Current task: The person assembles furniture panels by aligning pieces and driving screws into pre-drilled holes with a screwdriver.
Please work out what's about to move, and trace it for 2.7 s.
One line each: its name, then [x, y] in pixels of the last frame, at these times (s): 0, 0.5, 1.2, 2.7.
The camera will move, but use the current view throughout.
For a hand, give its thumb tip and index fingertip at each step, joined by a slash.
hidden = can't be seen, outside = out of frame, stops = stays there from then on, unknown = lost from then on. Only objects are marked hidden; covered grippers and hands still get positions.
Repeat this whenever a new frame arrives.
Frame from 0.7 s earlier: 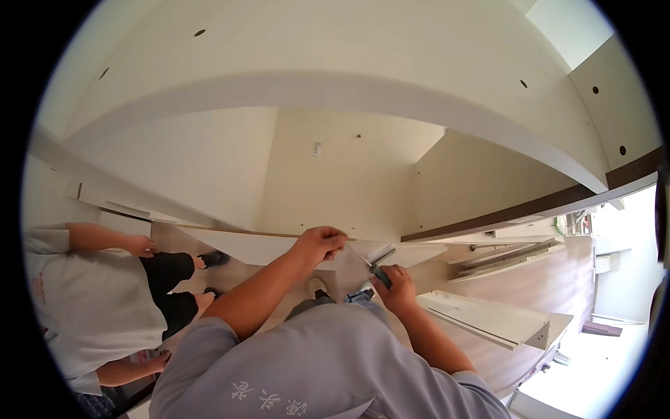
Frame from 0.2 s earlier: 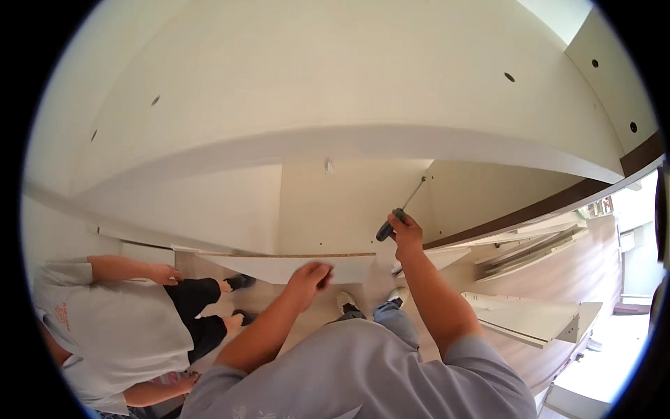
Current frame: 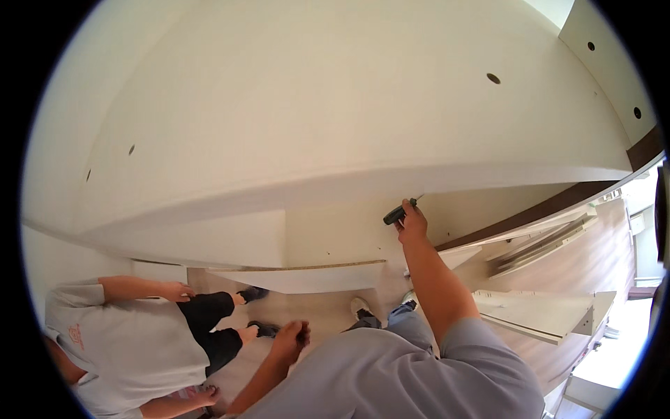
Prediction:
dark green-handled screwdriver: [401, 212] hidden hidden [366, 285]
left hand: [299, 322]/[307, 323] [294, 333]/[300, 334] [297, 333]/[302, 333] [341, 286]/[341, 283]
right hand: [406, 201]/[406, 202] [404, 187]/[404, 186] [414, 185]/[404, 185] [371, 289]/[373, 291]

